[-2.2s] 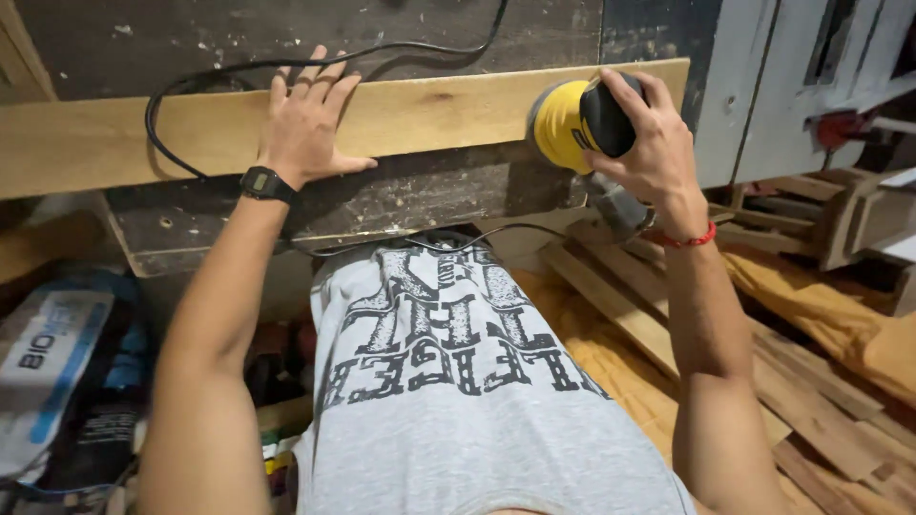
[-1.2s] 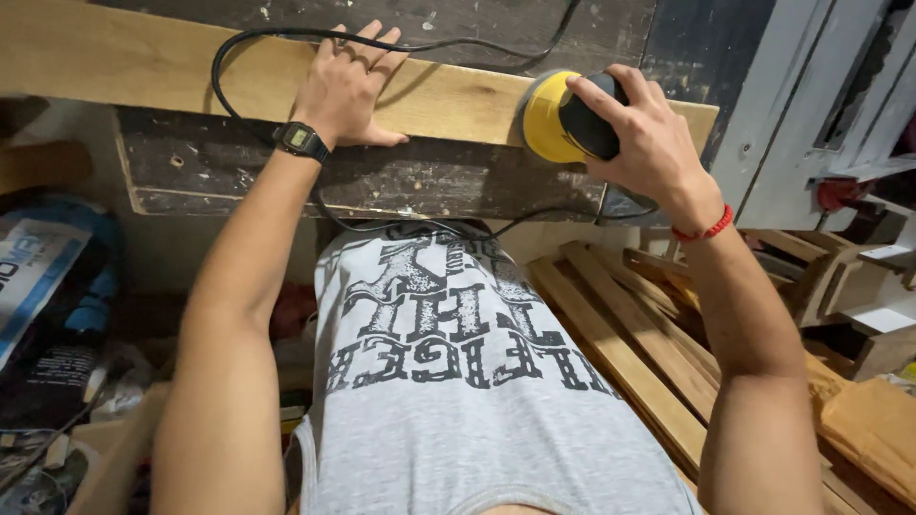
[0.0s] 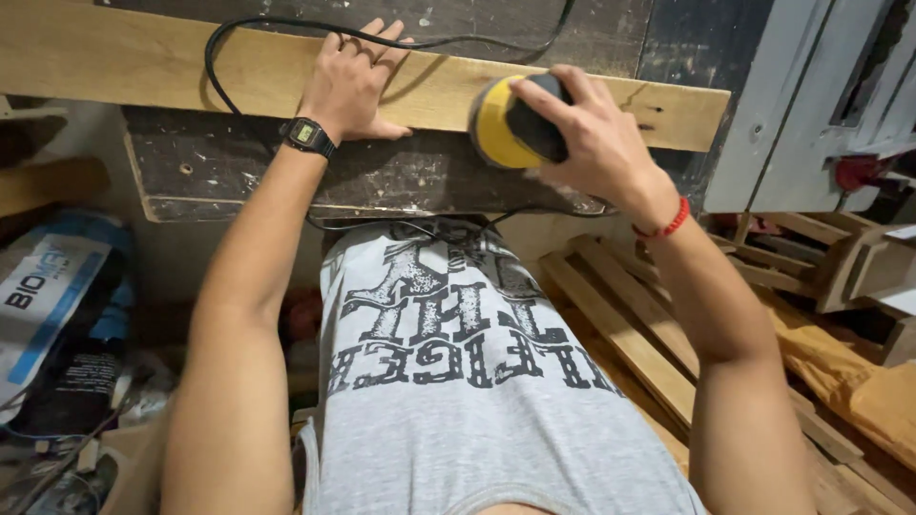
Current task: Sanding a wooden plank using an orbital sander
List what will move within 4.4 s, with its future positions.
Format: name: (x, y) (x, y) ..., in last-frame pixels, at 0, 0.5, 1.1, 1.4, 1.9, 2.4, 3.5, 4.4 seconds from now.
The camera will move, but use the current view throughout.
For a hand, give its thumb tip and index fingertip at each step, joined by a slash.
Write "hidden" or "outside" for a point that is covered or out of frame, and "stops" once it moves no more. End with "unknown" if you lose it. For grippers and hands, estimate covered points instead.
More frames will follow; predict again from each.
yellow and black orbital sander: (521, 122) (639, 143) (663, 127) (666, 119) (642, 118) (605, 122) (501, 110) (563, 157)
right hand: (544, 160)/(519, 81) (652, 177)/(660, 95) (666, 157)/(709, 71) (668, 143)/(711, 65) (641, 144)/(686, 65) (605, 156)/(635, 69) (488, 139)/(508, 46) (573, 208)/(605, 125)

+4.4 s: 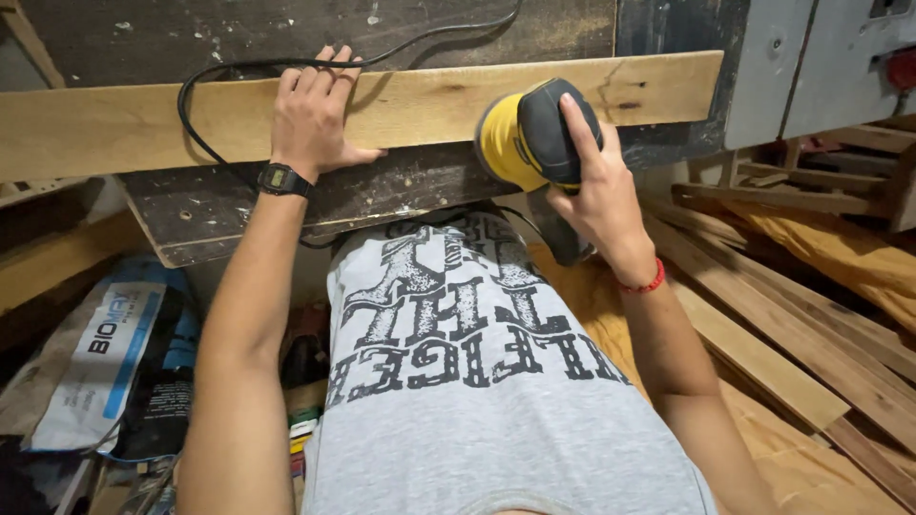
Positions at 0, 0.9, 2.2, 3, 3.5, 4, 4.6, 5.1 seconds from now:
yellow and black orbital sander: (532, 139) (567, 131) (623, 111) (665, 98) (698, 99) (707, 95) (736, 96) (736, 113)
left hand: (385, 157)/(356, 65) (383, 153)/(355, 63) (385, 153)/(359, 58) (389, 152)/(355, 70) (386, 149)/(368, 67) (388, 151)/(367, 68) (404, 156)/(360, 92) (467, 148)/(463, 62)
right hand: (556, 188)/(568, 97) (593, 175)/(598, 80) (644, 161)/(678, 64) (683, 146)/(732, 50) (713, 145)/(780, 60) (723, 149)/(784, 63) (737, 97)/(835, 67) (730, 127)/(816, 92)

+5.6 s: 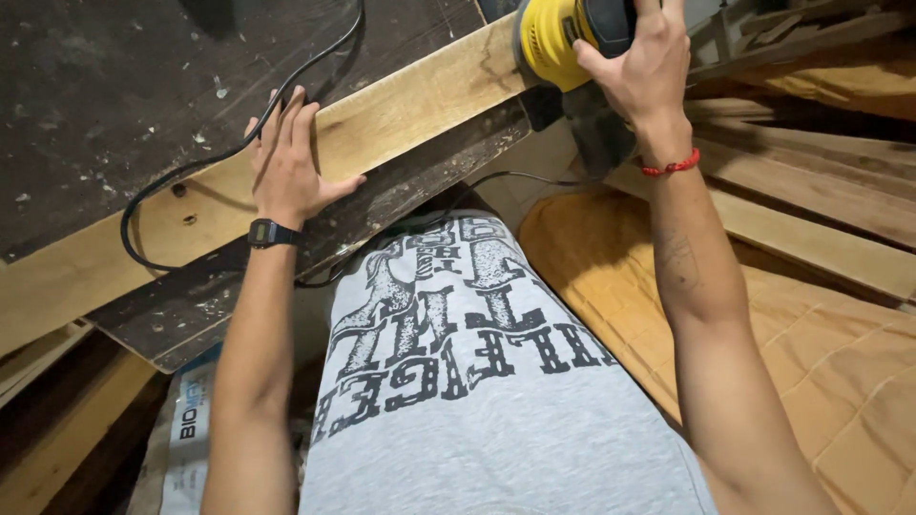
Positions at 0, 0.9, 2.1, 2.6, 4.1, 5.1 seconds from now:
yellow and black orbital sander: (572, 36) (577, 42) (555, 82) (583, 70) (639, 44) (648, 45)
right hand: (582, 43)/outside (587, 29)/outside (576, 108)/(585, 14) (602, 99)/(620, 3) (658, 72)/outside (667, 67)/outside

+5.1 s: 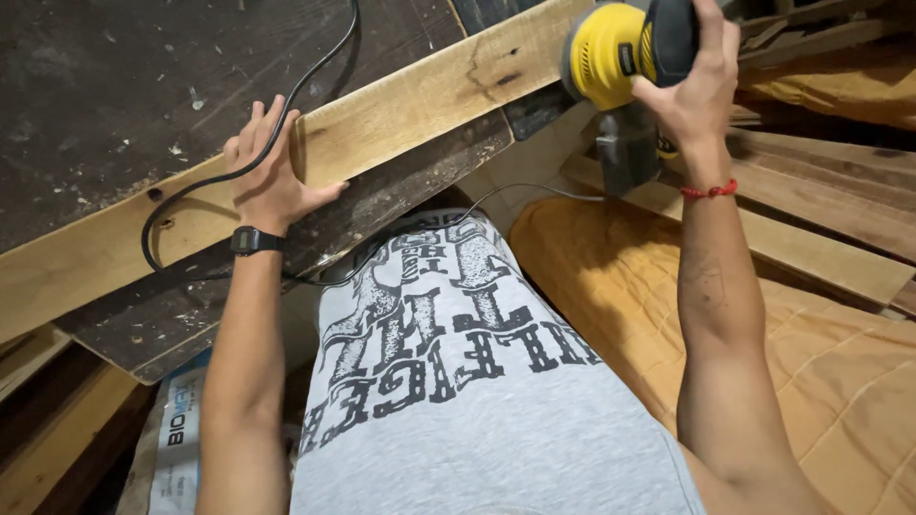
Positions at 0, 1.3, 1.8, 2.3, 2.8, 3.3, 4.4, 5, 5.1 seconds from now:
yellow and black orbital sander: (624, 53) (456, 118) (447, 123) (591, 88) (615, 76) (610, 71) (609, 34) (525, 80) (497, 98)
left hand: (343, 182)/(295, 114) (355, 190)/(297, 102) (339, 199)/(284, 116) (330, 199)/(281, 123) (328, 200)/(280, 125) (330, 198)/(284, 124) stops
right hand: (643, 75)/outside (470, 164)/(467, 67) (456, 168)/(452, 77) (607, 116)/(613, 20) (636, 94)/(653, 5) (629, 91)/(655, 4) (632, 31)/outside (531, 118)/(562, 28) (503, 142)/(520, 42)

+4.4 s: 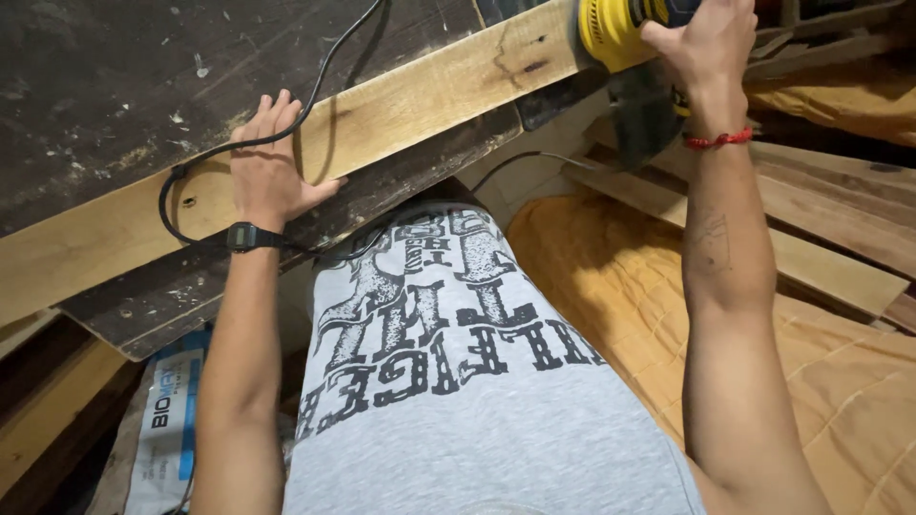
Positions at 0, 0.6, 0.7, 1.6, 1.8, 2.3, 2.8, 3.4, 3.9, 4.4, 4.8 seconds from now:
yellow and black orbital sander: (627, 26) (543, 65) (514, 82) (349, 158) (306, 178) (258, 161) (265, 201) (299, 206) (280, 202) (266, 194) (313, 163)
left hand: (338, 181)/(294, 104) (338, 175)/(294, 97) (338, 173)/(294, 97) (264, 227)/(181, 157) (259, 227)/(181, 158) (259, 220)/(182, 159) (259, 221)/(182, 165) (260, 216)/(182, 165) (256, 222)/(175, 163) stops
right hand: (651, 23)/outside (546, 105)/(585, 13) (516, 129)/(543, 24) (395, 190)/(328, 116) (355, 206)/(275, 141) (297, 183)/(215, 113) (325, 228)/(231, 173) (340, 227)/(267, 177) (327, 220)/(242, 171) (325, 214)/(220, 168) (365, 182)/(263, 138)

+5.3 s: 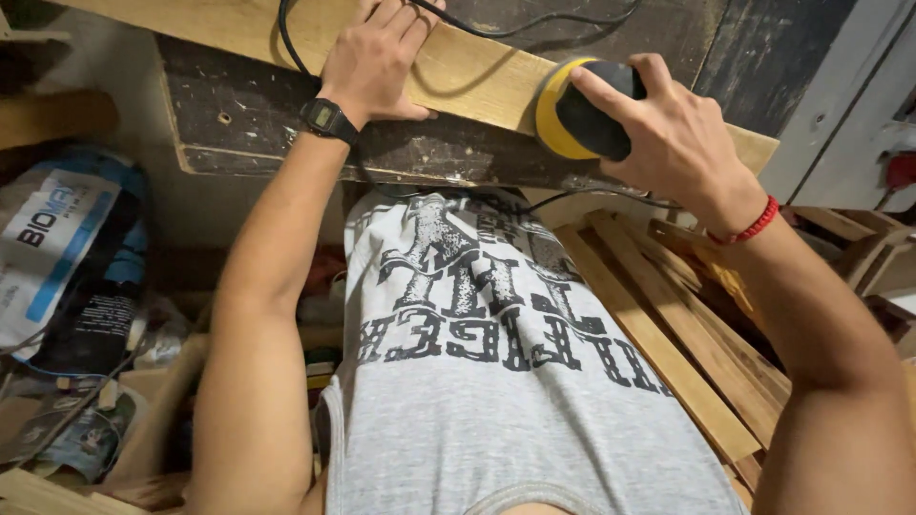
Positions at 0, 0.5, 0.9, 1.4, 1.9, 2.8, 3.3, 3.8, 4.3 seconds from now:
yellow and black orbital sander: (587, 110) (538, 97) (542, 98) (609, 122) (630, 132) (525, 94) (591, 102) (667, 131) (697, 141)
left hand: (432, 114)/(429, 15) (429, 112)/(430, 15) (433, 112)/(425, 24) (431, 115)/(427, 21) (428, 119)/(438, 4) (430, 117)/(443, 22) (434, 111)/(454, 13) (419, 110)/(442, 7) (392, 106)/(416, 4)
right hand: (601, 154)/(582, 72) (558, 140)/(531, 53) (566, 141)/(536, 55) (627, 166)/(620, 76) (641, 178)/(648, 92) (552, 136)/(518, 46) (612, 147)/(596, 62) (672, 173)/(686, 91) (701, 189)/(719, 101)

